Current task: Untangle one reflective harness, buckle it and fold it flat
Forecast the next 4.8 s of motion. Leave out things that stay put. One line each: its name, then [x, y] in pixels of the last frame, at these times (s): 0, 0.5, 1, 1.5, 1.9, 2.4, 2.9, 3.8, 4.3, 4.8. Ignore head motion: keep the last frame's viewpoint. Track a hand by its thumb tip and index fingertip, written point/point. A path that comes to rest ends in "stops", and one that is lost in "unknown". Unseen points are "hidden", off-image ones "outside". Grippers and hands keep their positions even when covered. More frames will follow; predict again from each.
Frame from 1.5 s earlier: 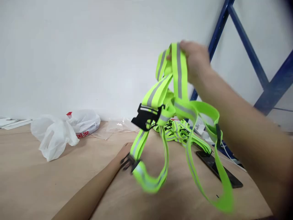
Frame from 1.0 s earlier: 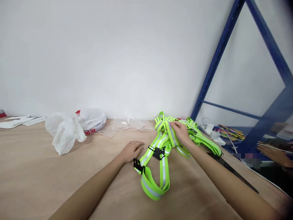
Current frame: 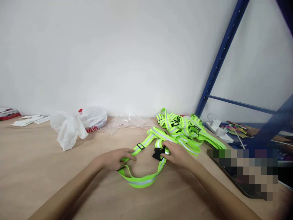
neon green reflective harness: [158, 139] [143, 140] [141, 143] [143, 145] [146, 147] [144, 149] [146, 149] [139, 146] [135, 138] [136, 142]
left hand: [123, 164]/[137, 161] [107, 148]/[111, 150] unknown
right hand: [162, 154]/[162, 150] [167, 143]/[168, 144] [176, 137]/[175, 137] [191, 131]/[191, 134] [213, 130]/[214, 131] [185, 131]/[186, 133] [164, 150]/[161, 148] [172, 142]/[171, 140] stops

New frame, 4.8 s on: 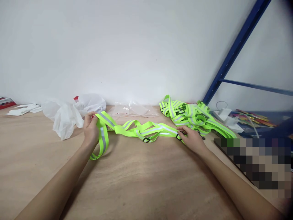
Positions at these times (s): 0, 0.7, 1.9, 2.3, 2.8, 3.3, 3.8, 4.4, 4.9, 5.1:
neon green reflective harness: [137, 131] [138, 132] [146, 136] [146, 139] [144, 141] [143, 141] [144, 141] [143, 140] [145, 137] [144, 140]
left hand: [100, 115]/[97, 115] [107, 119]/[107, 116] [138, 156]/[142, 144] [147, 163]/[150, 148] [147, 168]/[144, 162] [146, 163]/[130, 163] [143, 156]/[137, 158] [138, 149]/[123, 153] [140, 157]/[147, 147] [147, 166]/[153, 157]
right hand: [179, 132]/[177, 130] [156, 150]/[150, 135] [185, 124]/[183, 131] [180, 127]/[177, 132] [175, 131]/[174, 138] [174, 133]/[173, 139] [170, 135]/[170, 140] [177, 141]/[171, 133] [182, 131]/[179, 127] [186, 141]/[188, 137]

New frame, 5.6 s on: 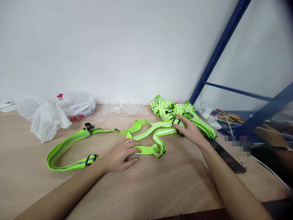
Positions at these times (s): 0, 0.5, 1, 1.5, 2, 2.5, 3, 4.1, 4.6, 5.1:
neon green reflective harness: [136, 137] [137, 137] [136, 137] [136, 137] [130, 137] [127, 137] [123, 135] [118, 134] stops
left hand: [137, 160]/[142, 154] [137, 160]/[141, 155] [137, 161]/[141, 156] [136, 158]/[139, 156] [133, 159]/[129, 154] [125, 144]/[122, 145] [117, 143]/[118, 143] [108, 142]/[110, 144] [118, 147]/[134, 135] [133, 156]/[138, 143]
right hand: [174, 124]/[173, 114] [183, 132]/[176, 126] [175, 125]/[183, 132] [175, 125]/[181, 131] [173, 124]/[175, 125] [151, 143]/[153, 147] [154, 141]/[158, 145] [156, 151]/[159, 146] [156, 144]/[148, 141] [155, 145]/[159, 151]

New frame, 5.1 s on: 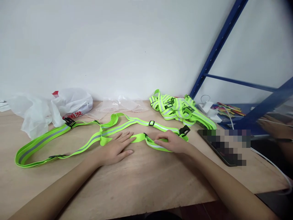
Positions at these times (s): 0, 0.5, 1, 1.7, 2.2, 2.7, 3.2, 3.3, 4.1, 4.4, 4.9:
left hand: [131, 152]/[137, 138] [135, 157]/[142, 139] [133, 150]/[139, 143] [125, 147]/[125, 152] [143, 170]/[153, 153] [141, 171]/[151, 158] [141, 169]/[149, 163] [142, 168]/[148, 165] [142, 162]/[139, 162] [145, 162]/[141, 161] [142, 165]/[153, 156]
right hand: [153, 141]/[158, 146] [151, 136]/[151, 142] [158, 129]/[158, 125] [159, 129]/[159, 121] [171, 118]/[172, 114] [186, 117]/[189, 119] [180, 118]/[184, 122] [176, 119]/[182, 123] [178, 118]/[177, 112] [176, 119]/[173, 114] [183, 114]/[185, 111]

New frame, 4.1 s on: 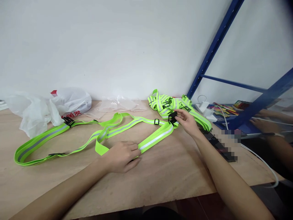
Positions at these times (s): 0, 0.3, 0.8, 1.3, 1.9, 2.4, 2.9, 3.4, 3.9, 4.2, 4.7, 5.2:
neon green reflective harness: [114, 131] [114, 132] [115, 131] [115, 132] [114, 132] [114, 132] [115, 131] [115, 138] [115, 140] [116, 140] [112, 136] [113, 137]
left hand: [140, 159]/[137, 159] [143, 159]/[139, 158] [140, 161]/[151, 153] [143, 155]/[146, 156] [154, 168]/[151, 159] [153, 167]/[150, 158] [151, 165]/[149, 158] [149, 162]/[149, 159] [146, 159]/[152, 147] [142, 149]/[149, 140] [133, 135]/[139, 134] [128, 134]/[134, 130]
right hand: [174, 117]/[174, 111] [173, 117]/[170, 113] [180, 113]/[181, 110] [177, 115]/[175, 111] [164, 124]/[162, 120] [171, 128]/[168, 123] [174, 123]/[170, 119] [175, 117]/[174, 113] [179, 114]/[173, 115] [177, 113]/[170, 117] [173, 117]/[171, 116] [172, 119]/[170, 116]

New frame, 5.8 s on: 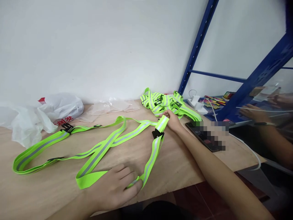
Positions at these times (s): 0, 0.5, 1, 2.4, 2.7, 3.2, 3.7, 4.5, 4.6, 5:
neon green reflective harness: [112, 142] [111, 144] [111, 140] [109, 135] [110, 136] [111, 135] [111, 135] stops
left hand: [130, 182]/[143, 183] [134, 212]/[145, 170] [128, 175]/[138, 151] [132, 163]/[138, 144] [132, 162]/[138, 144] [164, 141]/[158, 128] [164, 131]/[159, 120] [157, 124]/[157, 123] [158, 124]/[157, 121] [161, 126]/[160, 120]
right hand: [160, 115]/[163, 116] [173, 124]/[175, 123] [156, 133]/[158, 131] [161, 116]/[158, 111] [163, 118]/[158, 112] [156, 119]/[154, 117] [164, 111]/[161, 114] [163, 126]/[165, 126] [162, 125]/[164, 126] [160, 128]/[161, 119]

